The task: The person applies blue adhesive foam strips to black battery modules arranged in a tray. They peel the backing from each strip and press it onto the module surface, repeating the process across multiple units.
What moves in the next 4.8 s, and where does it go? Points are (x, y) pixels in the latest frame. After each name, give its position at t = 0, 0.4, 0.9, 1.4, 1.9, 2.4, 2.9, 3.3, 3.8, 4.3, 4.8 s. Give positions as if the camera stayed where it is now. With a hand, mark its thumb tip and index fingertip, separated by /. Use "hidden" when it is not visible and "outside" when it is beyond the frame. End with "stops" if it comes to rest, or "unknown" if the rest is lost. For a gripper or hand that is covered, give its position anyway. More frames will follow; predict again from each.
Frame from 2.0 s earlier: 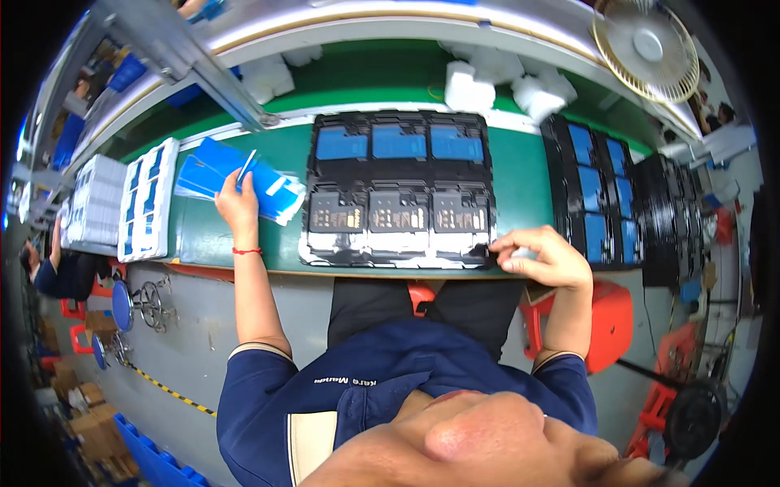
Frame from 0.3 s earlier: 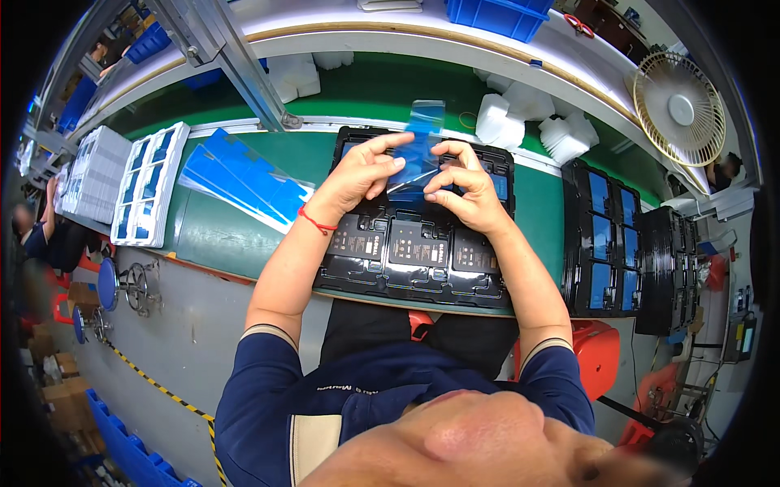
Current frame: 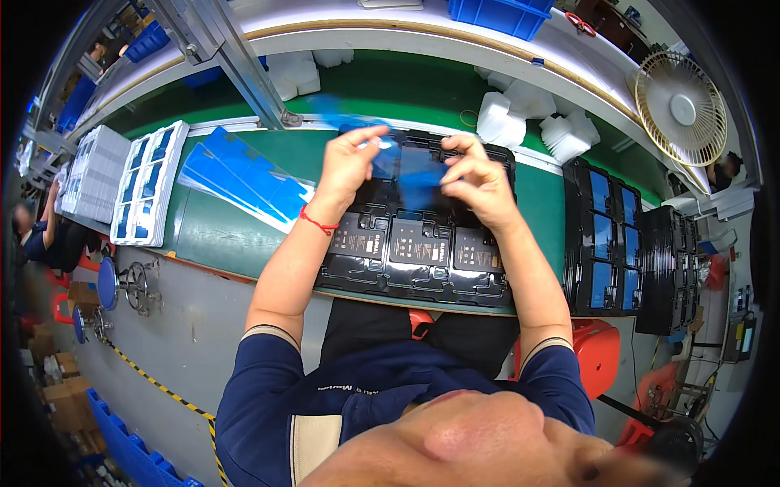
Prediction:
clear backing strip with blue films: (368, 136) (362, 130) (391, 149) (378, 149) (376, 148) (377, 149) (379, 150) (379, 150) (396, 148) (394, 144) (385, 148)
blue adhesive film: (420, 189) (461, 159) (422, 167) (485, 234) (478, 252) (478, 251) (477, 251) (469, 250) stops
left hand: (383, 139)/(387, 129) (379, 136)/(379, 126) (409, 167)/(403, 167) (382, 145)/(386, 129) (380, 145)/(384, 125) (378, 146)/(383, 126) (379, 145)/(384, 125) (378, 139)/(381, 119) (403, 166)/(402, 112) (404, 159)/(395, 166) (407, 157)/(399, 141)
right hand: (446, 188)/(448, 181) (463, 162)/(473, 131) (444, 164)/(451, 148) (510, 229)/(517, 235) (502, 252)/(508, 256) (502, 253)/(508, 256) (499, 254)/(506, 258) (511, 227)/(534, 210) (409, 168)/(416, 140) (439, 161)/(440, 150) (437, 164)/(458, 119)

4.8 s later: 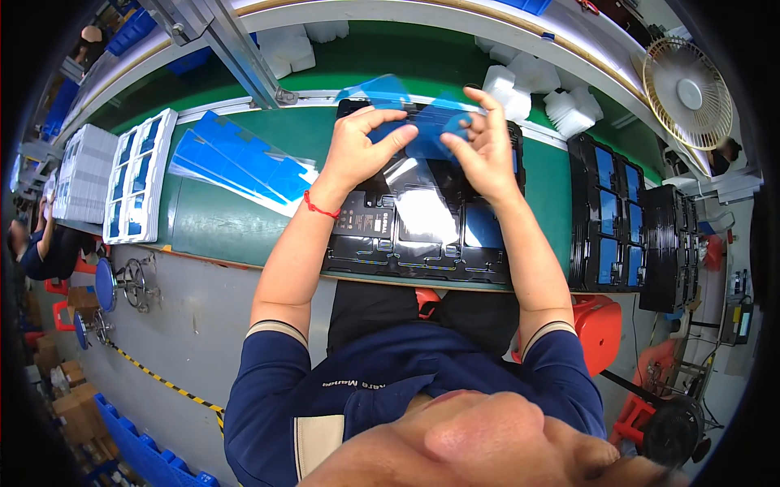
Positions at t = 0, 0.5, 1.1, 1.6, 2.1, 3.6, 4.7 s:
clear backing strip with blue films: (390, 122) (388, 122) (283, 93) (284, 95) (291, 94) (409, 124) (405, 122)
blue adhesive film: (435, 130) (442, 133) (425, 220) stops
left hand: (414, 131)/(404, 115) (387, 113)/(385, 105) (331, 87)/(320, 66) (336, 87)/(325, 67) (337, 87)/(327, 66) (404, 143)/(409, 97) (401, 130)/(395, 127)
right hand: (445, 138)/(466, 92) (469, 137)/(471, 139) (453, 217)/(460, 222) (452, 218)/(458, 223) (452, 221)/(458, 223) (425, 145)/(427, 122) (436, 130)/(445, 119)

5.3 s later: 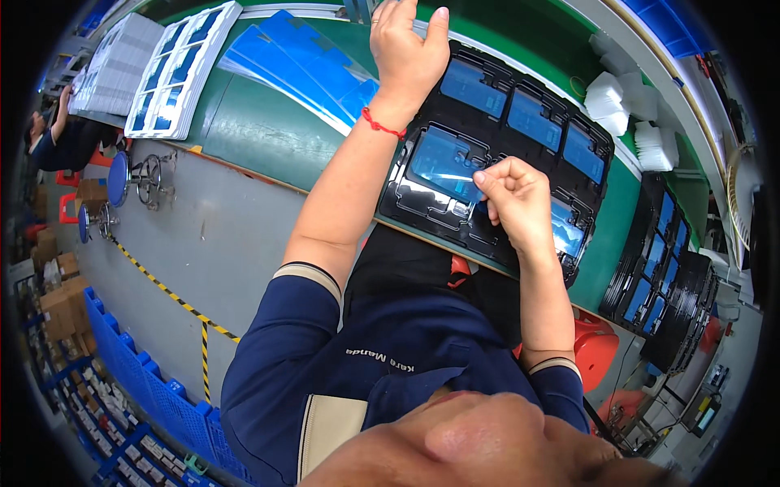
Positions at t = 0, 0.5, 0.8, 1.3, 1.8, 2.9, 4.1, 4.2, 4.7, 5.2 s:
clear backing strip with blue films: (363, 12) (368, 19) (369, 20) (372, 19) (376, 18) (429, 0) (424, 7) (426, 6) (420, 6) (415, 5)
black tray of battery modules: (509, 152) (509, 152) (509, 152) (509, 152) (509, 152) (512, 157) (645, 259) (648, 272) (654, 256) (659, 263)
blue adhesive film: (564, 229) (564, 229) (564, 229) (564, 229) (564, 229) (563, 226) (623, 318) (618, 324) (624, 287) (632, 287)
blue adhesive film: hidden hidden hidden hidden hidden (502, 193) (634, 260) (637, 271) (646, 246) (652, 250)
blue adhesive film: (446, 162) (441, 166) (442, 167) (439, 166) (435, 166) (430, 162) (625, 195) (639, 212) (655, 200) (661, 206)
left hand: (441, 9)/outside (445, 11)/outside (448, 13)/outside (450, 16)/outside (450, 17)/outside (456, 38)/(440, 11) (444, 29)/(425, 4) (446, 31)/(427, 6) unknown
right hand: (477, 174)/(483, 180) (470, 171)/(476, 179) (469, 172)/(475, 180) (466, 175)/(472, 180) (468, 178)/(474, 183) (583, 197)/(591, 197) (649, 331)/(656, 324) (642, 342)/(648, 338) (632, 304)/(633, 322) (625, 290)/(649, 316)

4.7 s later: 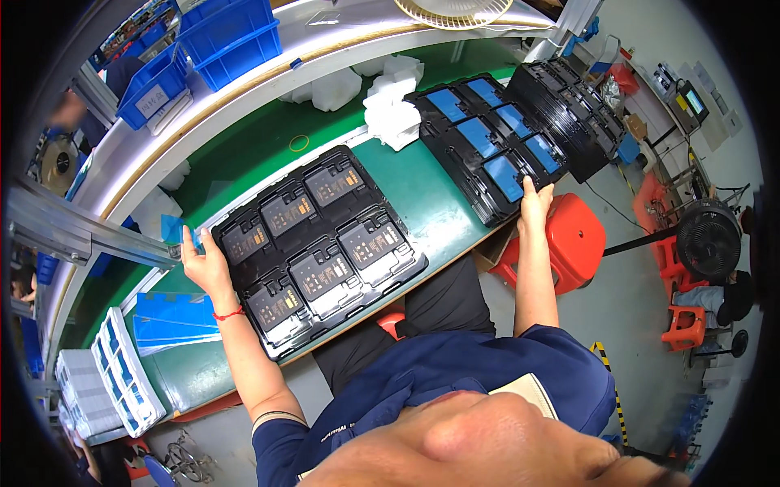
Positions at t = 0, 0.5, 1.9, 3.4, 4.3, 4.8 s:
clear backing strip with blue films: (182, 228) (181, 229) (180, 225) (267, 212) (264, 228) (268, 216)
blue adhesive film: (173, 227) (172, 228) (174, 223) (265, 209) (266, 228) (269, 213)
stack of white foam pieces: (391, 119) (391, 119) (378, 110) (326, 107) stops
right hand: (525, 177)/(548, 180) (500, 183)/(542, 164) (386, 133)/(383, 92) (281, 218)/(263, 183) (281, 237)/(272, 218) (284, 241)/(272, 227)

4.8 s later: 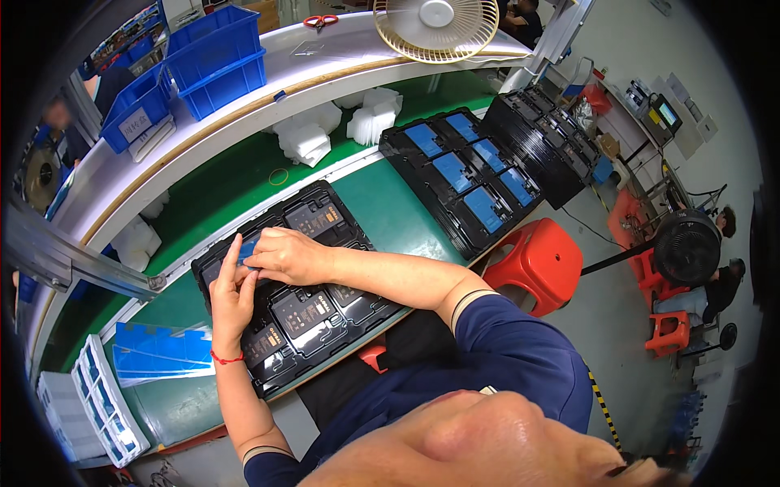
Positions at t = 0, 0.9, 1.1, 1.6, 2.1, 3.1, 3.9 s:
clear backing strip with blue films: (247, 253) (232, 252) (237, 260) (199, 271) (237, 301) (252, 308) (254, 309)
blue adhesive film: (249, 250) (259, 216) (268, 207) (282, 181) (235, 256) (321, 212) (324, 212)
left hand: (253, 274)/(237, 234) (233, 266)/(231, 252) (219, 265)/(219, 253) (195, 273)/(196, 268) (231, 268)/(228, 243) (245, 263)/(245, 251) (245, 262)/(247, 252)
right hand: (263, 278)/(252, 264) (276, 206)/(279, 213) (285, 192)/(288, 201) (287, 182)/(282, 179) (264, 253)/(252, 242) (333, 203)/(343, 200) (335, 202)/(344, 200)

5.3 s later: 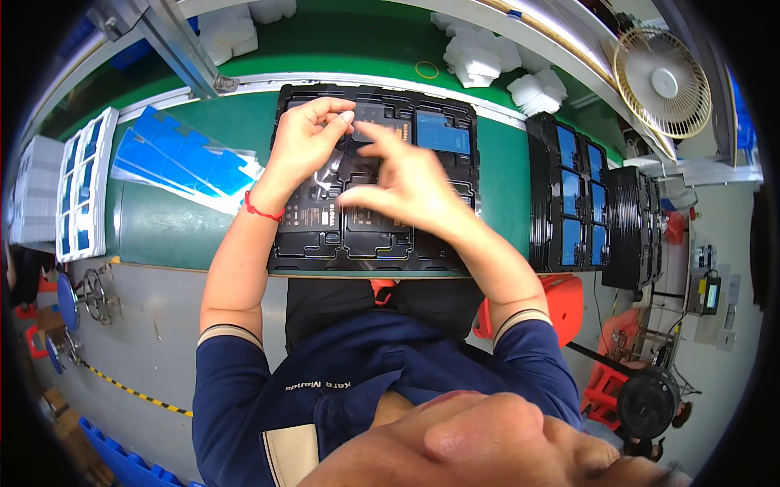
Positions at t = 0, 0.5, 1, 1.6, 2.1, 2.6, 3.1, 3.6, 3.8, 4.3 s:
clear backing strip with blue films: (334, 164) (375, 165) (502, 289) hidden hidden hidden hidden hidden hidden hidden
clear backing strip with blue films: hidden hidden hidden (185, 153) (193, 157) (202, 154) (187, 156) (189, 152) (189, 154) (264, 98)
left hand: (348, 117)/(354, 106) (307, 85)/(314, 71) (234, 105)/(220, 91) (212, 168)/(179, 155) (213, 163)/(196, 152) (180, 108)/(178, 101) (213, 142)/(197, 131) (220, 161)/(175, 149) (206, 162)/(184, 157) (348, 92)/(335, 44)
right hand: (345, 201)/(364, 125) (449, 195)/(441, 176) (512, 300)/(510, 296) (491, 253)/(497, 260) (462, 280)/(463, 273) (481, 246)/(476, 231) (386, 138)/(385, 102) (389, 129)/(385, 96) unknown

